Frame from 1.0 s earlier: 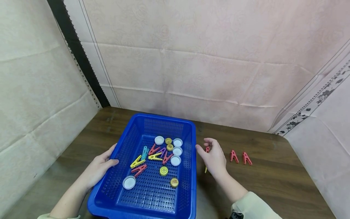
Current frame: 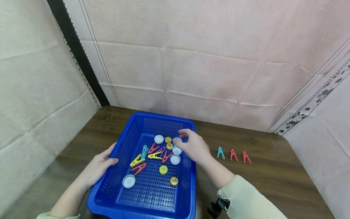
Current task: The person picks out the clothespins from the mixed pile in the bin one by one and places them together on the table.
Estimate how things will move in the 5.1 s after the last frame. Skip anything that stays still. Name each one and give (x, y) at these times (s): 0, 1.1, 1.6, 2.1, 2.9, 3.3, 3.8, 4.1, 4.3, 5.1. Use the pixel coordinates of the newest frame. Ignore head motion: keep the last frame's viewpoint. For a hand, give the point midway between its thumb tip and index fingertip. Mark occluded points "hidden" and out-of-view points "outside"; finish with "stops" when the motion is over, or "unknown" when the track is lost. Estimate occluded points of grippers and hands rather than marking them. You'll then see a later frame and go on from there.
yellow clothespin: (155, 156) (155, 156) (155, 156) (155, 156) (155, 156) (152, 159) (152, 159) (152, 159) (151, 158) (147, 157)
right hand: (175, 136) (160, 136) (156, 140) (153, 147) (156, 159) (155, 162) (155, 162) (154, 161) (153, 160) (148, 158)

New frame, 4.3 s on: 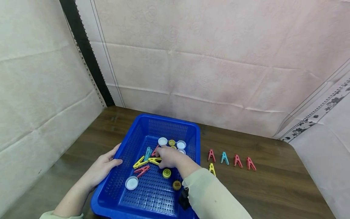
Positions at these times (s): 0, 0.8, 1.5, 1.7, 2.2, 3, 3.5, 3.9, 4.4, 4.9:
yellow clothespin: (155, 161) (151, 159) (156, 153) (158, 153) (170, 150) (193, 149) (209, 152) (216, 158) (222, 163) (225, 168)
right hand: (156, 162) (151, 160) (157, 155) (160, 155) (172, 151) (195, 150) (210, 156) (218, 161) (222, 167) (225, 172)

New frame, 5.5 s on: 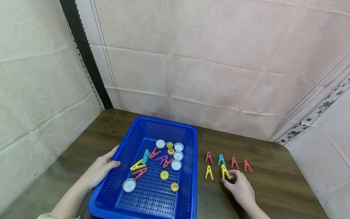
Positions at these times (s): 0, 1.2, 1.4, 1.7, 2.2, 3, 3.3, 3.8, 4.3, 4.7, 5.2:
right hand: (223, 177) (224, 171) (223, 168) (221, 160) (211, 148) (196, 141) (191, 141) (182, 145) (173, 148) (167, 153) (164, 149)

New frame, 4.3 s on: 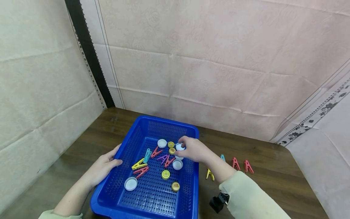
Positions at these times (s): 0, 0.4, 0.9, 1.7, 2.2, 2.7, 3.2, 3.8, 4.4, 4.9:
purple clothespin: (163, 158) (163, 158) (163, 158) (163, 158) (163, 158) (163, 158) (163, 158) (160, 158) (157, 160) (154, 165)
right hand: (175, 148) (168, 152) (165, 148) (162, 152) (161, 158) (161, 158) (162, 161) (160, 160) (157, 163) (155, 166)

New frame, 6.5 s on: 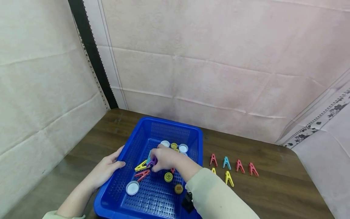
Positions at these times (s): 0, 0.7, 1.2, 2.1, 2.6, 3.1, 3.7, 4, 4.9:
purple clothespin: (153, 163) (175, 150) (201, 151) (242, 169) (242, 180) (243, 181) (243, 180) (244, 183) (244, 183)
right hand: (151, 165) (173, 152) (199, 152) (239, 171) (241, 180) (241, 182) (241, 179) (238, 172) (205, 151)

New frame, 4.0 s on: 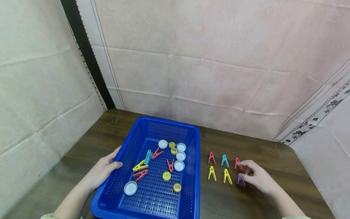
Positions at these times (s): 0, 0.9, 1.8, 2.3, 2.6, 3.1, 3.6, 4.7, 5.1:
red clothespin: (171, 165) (171, 165) (171, 165) (171, 165) (171, 165) (171, 165) (170, 172) (163, 168) (164, 168)
right hand: (236, 170) (203, 149) (177, 147) (168, 150) (166, 149) (161, 158) (162, 167) stops

